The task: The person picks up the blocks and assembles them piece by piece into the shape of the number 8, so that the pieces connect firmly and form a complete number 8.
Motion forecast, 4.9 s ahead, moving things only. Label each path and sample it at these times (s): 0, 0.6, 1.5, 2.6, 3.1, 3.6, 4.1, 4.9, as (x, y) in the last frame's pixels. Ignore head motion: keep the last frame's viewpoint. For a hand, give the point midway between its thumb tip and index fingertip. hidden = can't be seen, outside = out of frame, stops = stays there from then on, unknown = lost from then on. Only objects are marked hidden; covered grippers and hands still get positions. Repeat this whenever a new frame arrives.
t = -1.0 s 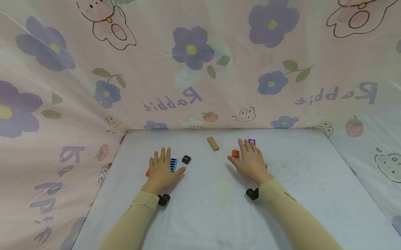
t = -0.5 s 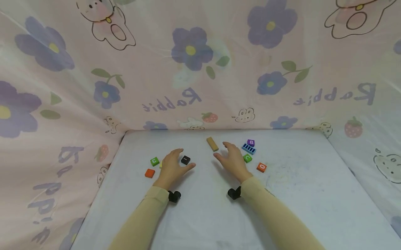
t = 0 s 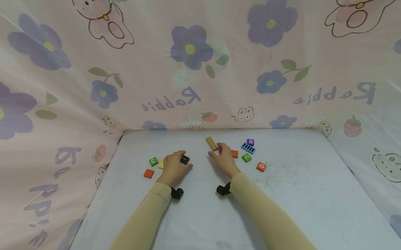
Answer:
long wooden block: (212, 144) (212, 144) (207, 154) (209, 162) (209, 164) (209, 167) stops
dark brown letter tile: (185, 160) (187, 159) (187, 161) (196, 173) (195, 176) stops
left hand: (190, 159) (188, 160) (189, 163) (196, 176) (195, 177) stops
right hand: (215, 148) (216, 148) (215, 158) (217, 164) (217, 165) (216, 165) stops

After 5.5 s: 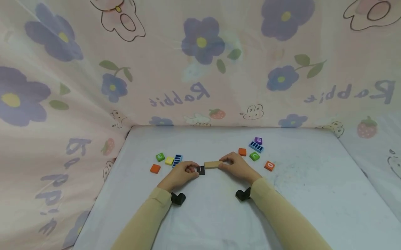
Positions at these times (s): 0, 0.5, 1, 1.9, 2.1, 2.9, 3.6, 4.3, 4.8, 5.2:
yellow square tile: (169, 160) (169, 160) (169, 160) (169, 160) (170, 160) (170, 160) (176, 151) (202, 149) (201, 152) (202, 152)
left hand: (201, 172) (201, 169) (201, 167) (176, 158) (171, 161) (171, 162) (178, 154) (203, 151) stops

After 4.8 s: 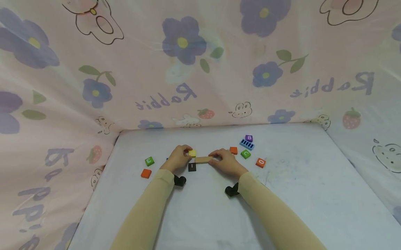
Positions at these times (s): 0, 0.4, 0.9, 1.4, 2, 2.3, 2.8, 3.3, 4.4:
left hand: (193, 154) (193, 155) (193, 163) (193, 168) stops
right hand: (210, 160) (210, 160) (211, 160) (211, 160) (223, 156) (255, 153) (261, 162) stops

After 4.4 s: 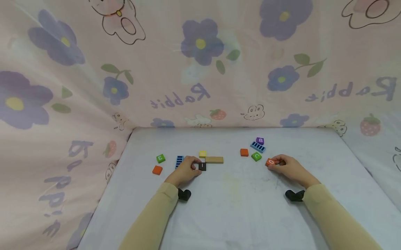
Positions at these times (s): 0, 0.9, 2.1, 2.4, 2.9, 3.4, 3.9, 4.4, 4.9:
orange tile with white letter O: (270, 162) (234, 154) (226, 153) stops
right hand: (273, 164) (236, 156) (229, 154) (230, 154) (229, 154) (230, 154) (247, 150) (261, 154) (261, 159)

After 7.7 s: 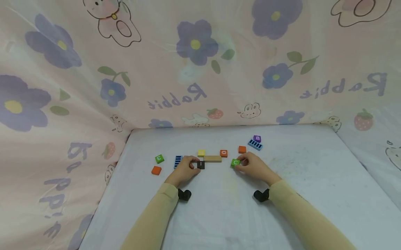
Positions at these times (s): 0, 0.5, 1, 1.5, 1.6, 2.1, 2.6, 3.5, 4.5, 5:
green tile with white letter C: (236, 163) (225, 165) stops
plain orange square tile: (156, 170) (156, 170) (156, 170) (156, 170) (156, 170) (156, 170) (156, 170) (157, 170) (179, 151) (200, 142)
left hand: (201, 167) (201, 167) (201, 167) (201, 166) (199, 166) (176, 161) (158, 168) (158, 171) (180, 152) (202, 143)
right hand: (238, 166) (227, 167) stops

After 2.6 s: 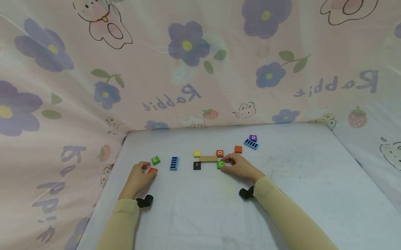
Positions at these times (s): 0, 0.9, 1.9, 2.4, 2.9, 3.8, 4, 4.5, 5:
plain orange square tile: (153, 171) (152, 171) (174, 152) (196, 142) (198, 144) stops
left hand: (154, 169) (153, 172) (176, 153) (198, 143) stops

